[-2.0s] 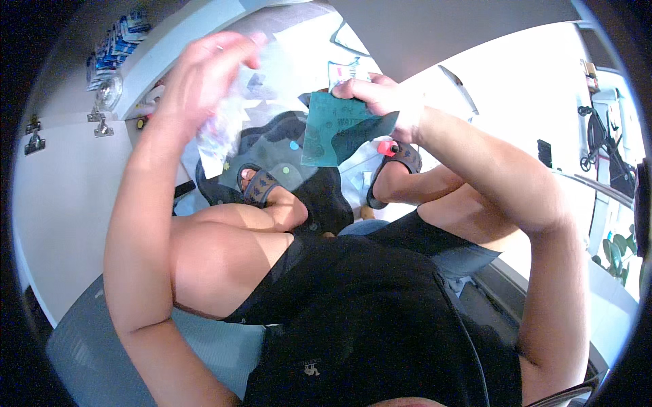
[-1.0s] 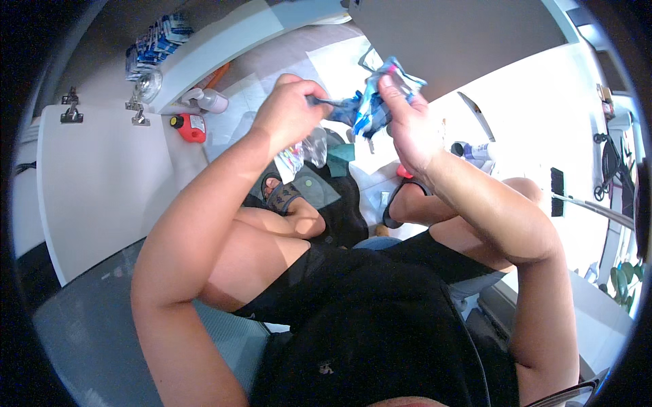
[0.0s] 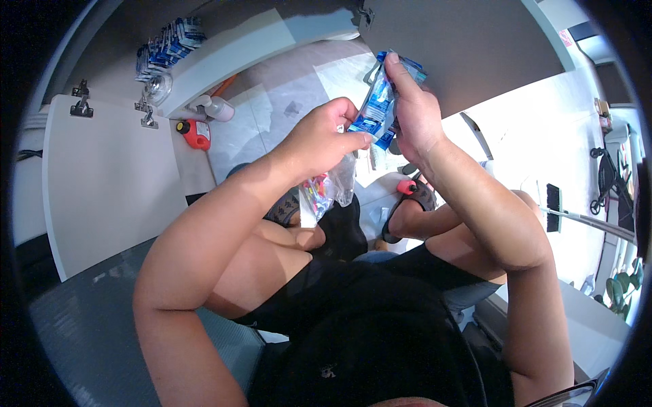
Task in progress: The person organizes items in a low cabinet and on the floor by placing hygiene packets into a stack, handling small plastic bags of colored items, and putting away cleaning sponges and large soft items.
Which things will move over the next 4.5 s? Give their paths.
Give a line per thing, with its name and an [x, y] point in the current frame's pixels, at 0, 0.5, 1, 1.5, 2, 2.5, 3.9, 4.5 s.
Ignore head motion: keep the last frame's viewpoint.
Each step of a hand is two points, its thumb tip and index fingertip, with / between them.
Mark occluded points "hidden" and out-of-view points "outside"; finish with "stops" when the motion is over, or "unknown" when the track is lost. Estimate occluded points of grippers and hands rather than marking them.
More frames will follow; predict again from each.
clear bag of colorful small items: [324, 190] [258, 127] [275, 115] [267, 129] [249, 115] [233, 73] hidden hidden
bunch of blue sachets: [383, 100] [289, 23] outside [204, 23] [203, 25] [203, 25] hidden hidden
left hand: [371, 147]/[366, 127] [289, 49]/[292, 61] [269, 67]/[263, 76] [266, 76]/[263, 90] [229, 58]/[237, 73] [191, 51]/[210, 61] [221, 54]/[223, 52] [289, 97]/[286, 92]
right hand: [390, 59]/[376, 78] [288, 27]/[284, 35] [219, 7]/[235, 4] [192, 16]/[195, 22] [197, 12]/[204, 15] [229, 56]/[235, 58] [300, 62]/[295, 61] [356, 175]/[360, 170]

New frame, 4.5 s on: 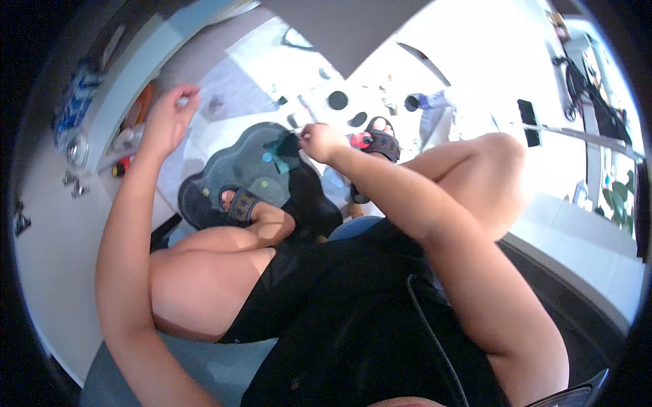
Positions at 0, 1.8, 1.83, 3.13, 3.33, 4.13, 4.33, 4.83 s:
aluminum foil roll: hidden [358, 96] [357, 95] [330, 101] [321, 97] [303, 96] stops
teal and pink round seat covers in plastic wrap: hidden [464, 133] [464, 133] [464, 133] [464, 133] [497, 144] [474, 135] [461, 142]
left hand: [195, 95]/[192, 91] [360, 98]/[356, 98] [357, 97]/[354, 97] [344, 96]/[338, 103] [342, 99]/[334, 107] [312, 181]/[306, 186] [313, 183]/[306, 187] [330, 171]/[320, 170]
right hand: [302, 144]/[305, 138] [361, 115]/[375, 102] [359, 115]/[373, 101] [400, 153]/[413, 152] [400, 162]/[409, 154] [506, 167]/[512, 162] [479, 163]/[486, 154] [431, 178]/[437, 162]

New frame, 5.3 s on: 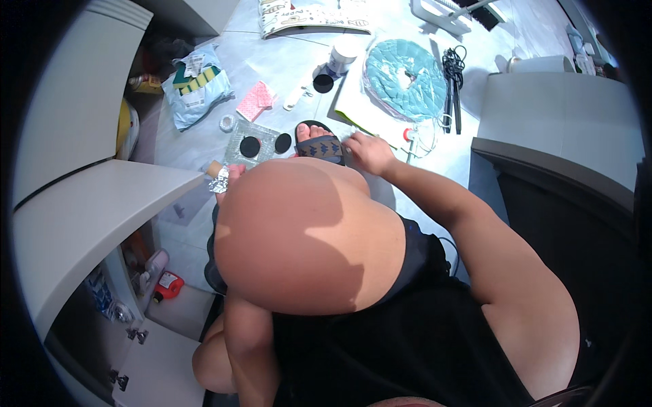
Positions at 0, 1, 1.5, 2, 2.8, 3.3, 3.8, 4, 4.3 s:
aluminum foil roll: [219, 178] [216, 224] [187, 256] [120, 322] [131, 309] [74, 224] [78, 230] [81, 235] hidden
left hand: [243, 177]/[237, 178] [211, 212]/[210, 210] [165, 255]/[175, 240] [106, 332]/[102, 314] [152, 326]/[134, 310] [221, 330]/[214, 314] [219, 320]/[208, 296] [221, 324]/[203, 299] [229, 326]/[219, 307]
right hand: [356, 154]/[348, 145] [307, 98]/[303, 96] [311, 99]/[307, 94] [199, 272]/[190, 267] [117, 241]/[117, 224] [76, 206]/[73, 179] [87, 225]/[77, 206] [89, 236]/[77, 209] [88, 238]/[85, 229]

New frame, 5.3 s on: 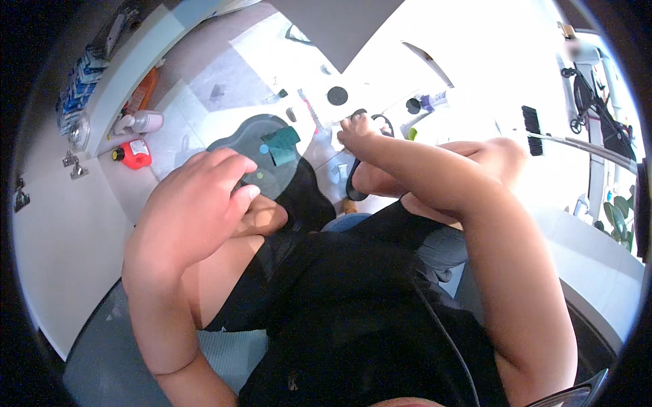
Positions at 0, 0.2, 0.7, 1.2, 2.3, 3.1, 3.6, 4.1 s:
small red bottle with black cap: hidden hidden [198, 67] [153, 12] outside hidden hidden hidden
white and purple spray can: [435, 101] [435, 101] [435, 101] [435, 101] [435, 101] [435, 101] [440, 94] [499, 5]
left hand: [247, 186]/[244, 169] [247, 191]/[246, 170] [208, 99]/[182, 66] [150, 66]/[118, 58] [192, 119]/[186, 105] [321, 166]/[329, 135] [310, 123]/[307, 75] outside
right hand: [353, 148]/[346, 136] [357, 148]/[353, 138] [187, 63]/[171, 9] [147, 30]/[156, 14] [159, 10]/outside [475, 92]/[487, 99] [440, 93]/[457, 96] [532, 19]/outside

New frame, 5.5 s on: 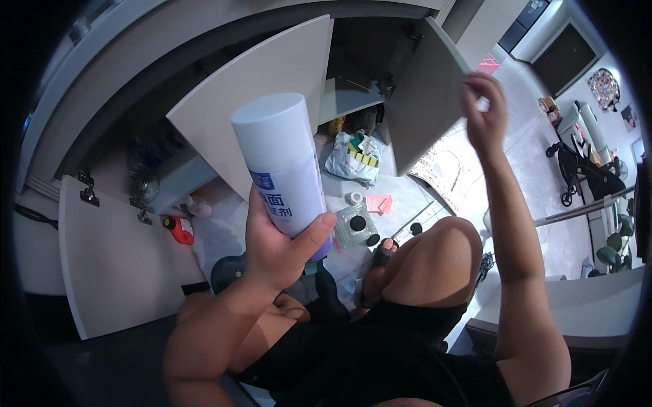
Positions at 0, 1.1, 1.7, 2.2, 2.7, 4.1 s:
teal and pink round seat covers in plastic wrap: [455, 254] [455, 254] [455, 254] [455, 254] [455, 254] [329, 196]
white and purple spray can: [285, 175] [357, 60] [351, 37] hidden hidden hidden
gray cabinet door: [428, 97] [435, 116] stops
left hand: [332, 219]/[295, 171] [311, 183]/[309, 151] [331, 206]/[328, 172] [325, 232]/[331, 204] [327, 264]/[331, 255] [357, 207]/[353, 197]
right hand: [465, 88]/[465, 80] [343, 72]/[366, 66] [341, 46]/[356, 41] [346, 149]/[344, 147] [440, 277]/[439, 279] [419, 258]/[426, 252]

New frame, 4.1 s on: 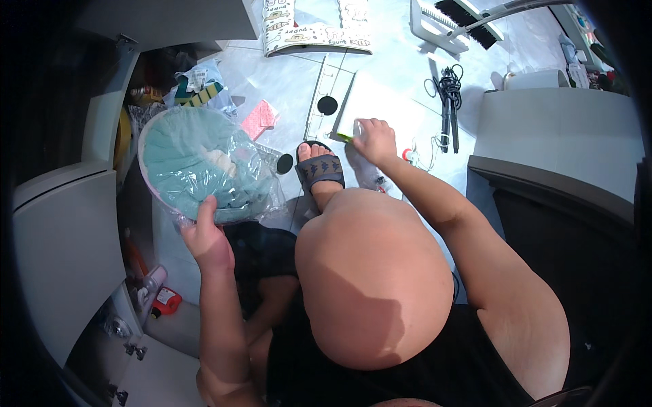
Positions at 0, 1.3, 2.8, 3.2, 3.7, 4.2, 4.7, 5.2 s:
teal and pink round seat covers in plastic wrap: [209, 165] [199, 177] [196, 154] [216, 141] [256, 129] [302, 147] [160, 284] [117, 288]
cartoon-print toilet seat cushion: [317, 25] outside [139, 282] [211, 304] [211, 313] [242, 359] [138, 295] [119, 297]
gray cabinet door: [66, 259] [66, 259] [66, 259] [66, 259] [66, 268] [75, 270] [35, 250] [100, 112]
left hand: [207, 197]/[199, 182] [187, 207]/[180, 193] [158, 321]/[146, 279] [191, 307]/[179, 285] [225, 313]/[207, 285] [232, 343]/[220, 321] [146, 390]/[131, 374] [129, 374]/[118, 356]
right hand: [356, 136]/[360, 122] outside [209, 346]/[179, 337] unknown

